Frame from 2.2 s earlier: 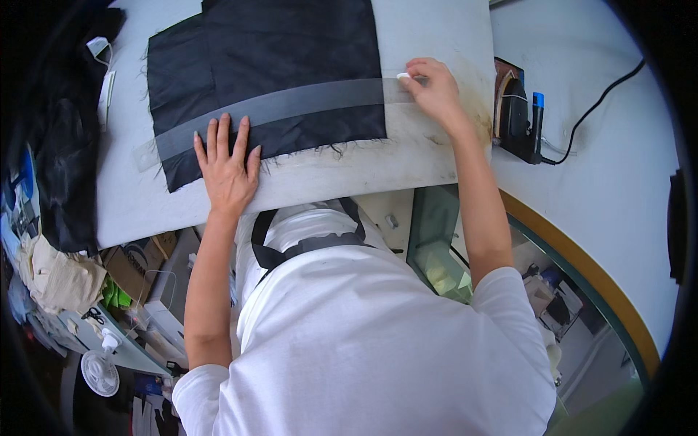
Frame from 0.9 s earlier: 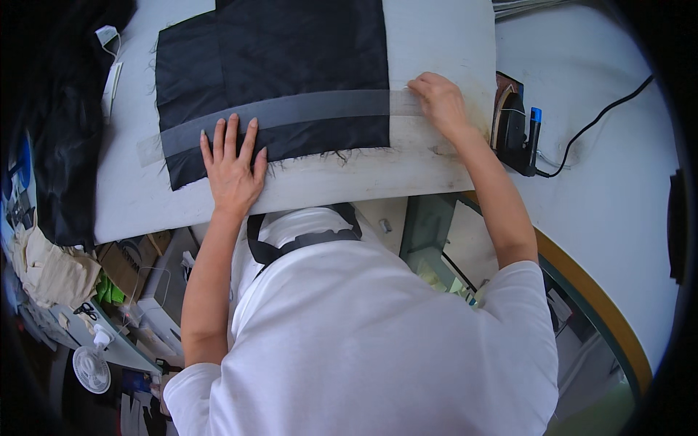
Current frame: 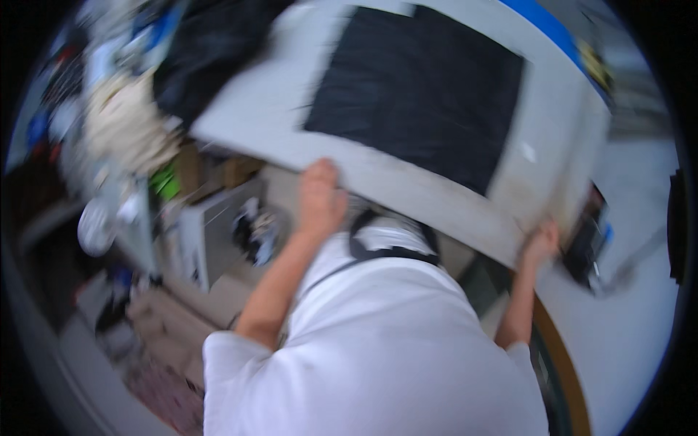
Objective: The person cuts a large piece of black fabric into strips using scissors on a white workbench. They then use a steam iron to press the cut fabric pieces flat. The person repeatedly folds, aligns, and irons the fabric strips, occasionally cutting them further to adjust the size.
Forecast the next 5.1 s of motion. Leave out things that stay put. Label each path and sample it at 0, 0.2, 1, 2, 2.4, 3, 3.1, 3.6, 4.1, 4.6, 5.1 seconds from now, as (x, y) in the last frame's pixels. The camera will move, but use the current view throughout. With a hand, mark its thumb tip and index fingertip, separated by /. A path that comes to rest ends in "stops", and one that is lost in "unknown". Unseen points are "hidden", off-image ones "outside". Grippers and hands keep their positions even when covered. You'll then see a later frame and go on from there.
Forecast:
large black-handled scissors: hidden hidden hidden (319, 200) (374, 215) (522, 224) (529, 216) (545, 198) stops
black trousers: (213, 49) (213, 49) (213, 49) (213, 49) (213, 49) (234, 23) (240, 13) (299, 55) (325, 53) (331, 51) (366, 24)
left hand: (342, 193)/(335, 168) (307, 210)/(297, 192) (160, 164)/(157, 168) (332, 211)/(341, 211) (372, 235)/(383, 224) (188, 114)/(193, 112) (174, 107)/(172, 106) (321, 141)/(328, 137) (195, 95)/(192, 90) (347, 139)/(361, 141) (407, 71)/(406, 65)
right hand: (547, 224)/(548, 216) (546, 223)/(552, 220) (372, 195)/(383, 183) (354, 237)/(335, 225) (376, 264)/(369, 248) (499, 237)/(501, 238) (505, 232)/(511, 235) (526, 219)/(539, 217) (429, 112)/(449, 102) (431, 94)/(424, 96) (496, 121)/(501, 113)

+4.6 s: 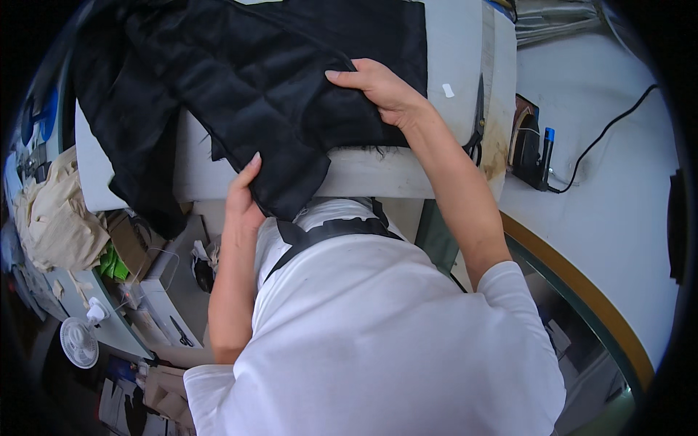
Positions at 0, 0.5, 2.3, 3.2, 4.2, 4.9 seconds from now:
black trousers: (207, 71) (232, 26) (215, 38) (243, 26) (206, 35) (183, 31)
left hand: (258, 155)/(272, 149) (294, 58)/(291, 51) (273, 113)/(270, 111) (289, 94)/(276, 102) (291, 104)/(279, 109) (264, 73)/(255, 81)
right hand: (328, 73)/(321, 77) (404, 73)/(405, 62) (405, 107)/(409, 114) (421, 115)/(423, 119) (417, 120)/(421, 121) (429, 109)/(423, 123)

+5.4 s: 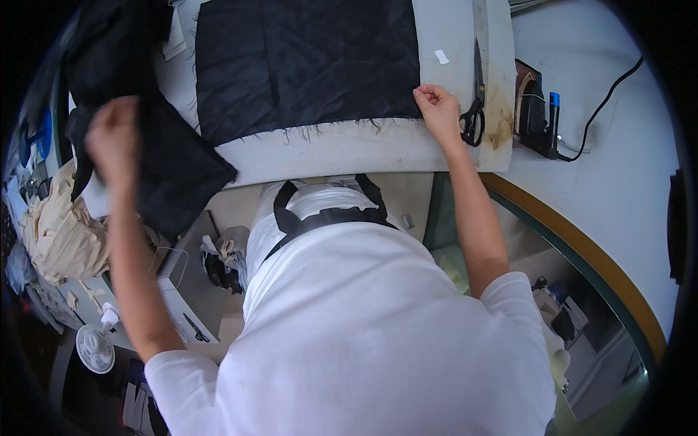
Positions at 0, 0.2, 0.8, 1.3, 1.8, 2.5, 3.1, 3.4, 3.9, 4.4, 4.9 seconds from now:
large black-handled scissors: (479, 94) (479, 94) (479, 94) (479, 94) (479, 94) (475, 112) (289, 203) (270, 189) (266, 181) (263, 166) (261, 155)
left hand: (120, 109)/(114, 109) (260, 91)/(255, 98) (264, 101)/(259, 111) (253, 102)/(240, 104) (302, 96)/(288, 64) (253, 134)/(246, 115) (240, 147)/(245, 129) stops
right hand: (414, 91)/(417, 91) (413, 90)/(415, 89) (391, 102)/(392, 93) (357, 88)/(363, 65) (380, 83)/(396, 60) (467, 126)/(463, 129) (292, 241)/(306, 255) (264, 219)/(278, 239) (259, 212)/(276, 235) (253, 194)/(271, 218) (259, 180)/(273, 204)

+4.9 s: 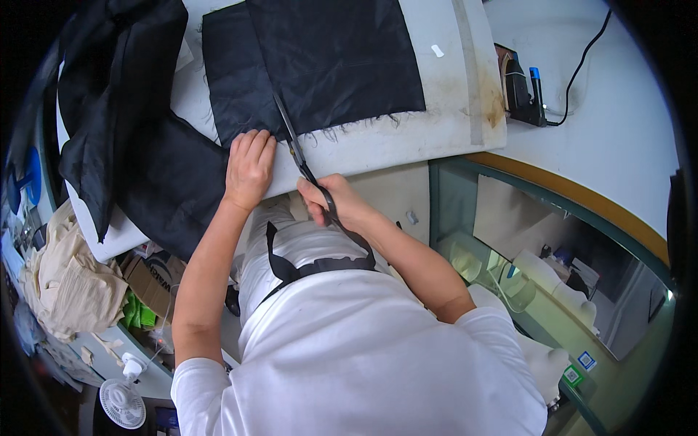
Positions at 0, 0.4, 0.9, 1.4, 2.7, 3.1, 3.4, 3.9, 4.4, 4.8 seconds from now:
large black-handled scissors: (298, 156) (424, 117) (477, 80) (454, 65) (449, 61) (444, 63) (443, 63) (428, 61) (414, 61) (394, 59)
left hand: (269, 154)/(273, 137) (324, 127)/(314, 104) (379, 101)/(345, 85) (376, 101)/(344, 84) unknown
right hand: (297, 182)/(312, 206) (434, 154)/(449, 168) (498, 102)/(509, 105) (480, 81)/(488, 77) (478, 77)/(482, 74) (474, 79)/(475, 75) (472, 79)/(478, 75) (458, 78)/(471, 69) (445, 79)/(460, 67) (427, 79)/(443, 66)

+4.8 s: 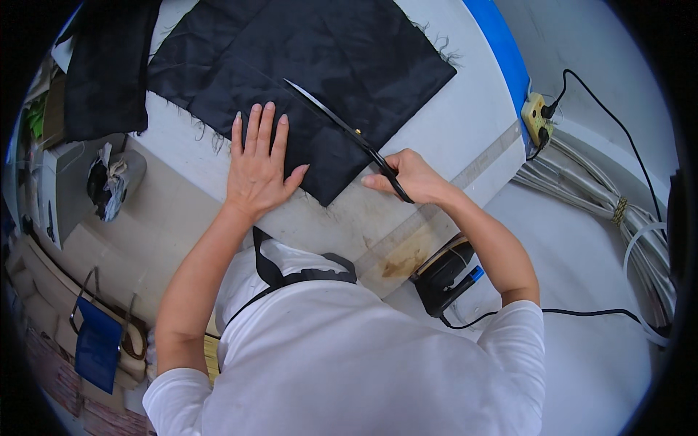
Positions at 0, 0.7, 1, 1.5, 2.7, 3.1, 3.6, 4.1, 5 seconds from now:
large black-handled scissors: (358, 138) (321, 113) (292, 93) (276, 84) (158, 200) (122, 163) (138, 129) (124, 154) (208, 249)
large black fabric piece: (305, 71) (305, 71) (305, 71) (305, 71) (315, 42) (306, 44) (302, 42) (298, 30) (380, 10)
left hand: (302, 164)/(284, 115) (303, 165)/(287, 116) (303, 166)/(287, 118) (304, 168)/(287, 119) (184, 32)/(177, 32) (175, 32)/(181, 19) (177, 31)/(183, 20) outside outside
right hand: (364, 184)/(396, 189) (351, 165)/(387, 171) (330, 149)/(368, 155) (314, 137)/(354, 146) (197, 203)/(193, 225) (153, 181)/(153, 207) (148, 134)/(146, 168) (142, 175)/(146, 200) (205, 230)/(197, 249)

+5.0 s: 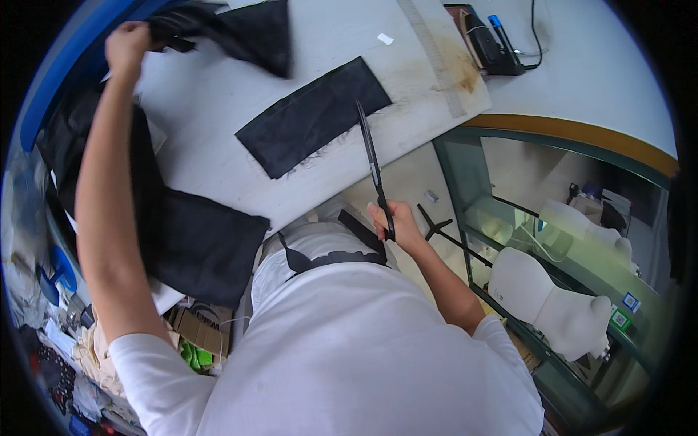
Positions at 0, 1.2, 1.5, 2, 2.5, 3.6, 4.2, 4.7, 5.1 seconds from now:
clear plastic ruler: (425, 38) (425, 38) (400, 16) (411, 18) outside (267, 9) stops
white tailor's chalk: (385, 39) (385, 39) (385, 39) (385, 39) (385, 39) (354, 19) (328, 3) stops
large black-handled scissors: (376, 178) outside stops
large black fabric piece: (234, 33) (170, 50) stops
black fabric strip: (314, 114) (314, 117) (315, 111) (340, 106) (346, 98) (320, 115) (312, 124) (328, 108) (342, 99)
left hand: (138, 31)/(140, 29) (259, 166)/(255, 174) (357, 95)/(350, 99) (414, 93)/(400, 81) (259, 151)/(233, 153) (210, 186)/(196, 186) (195, 199)/(188, 201) (207, 187)/(188, 190) (283, 135)/(264, 121)
right hand: (367, 205)/(380, 223) (427, 58)/(431, 43) (405, 47)/(405, 29) (419, 44)/(413, 27) (478, 77)/(472, 72) (355, 23)/(357, 10) (408, 74)/(423, 72) (470, 48)/(478, 40) (488, 24)/(493, 37)

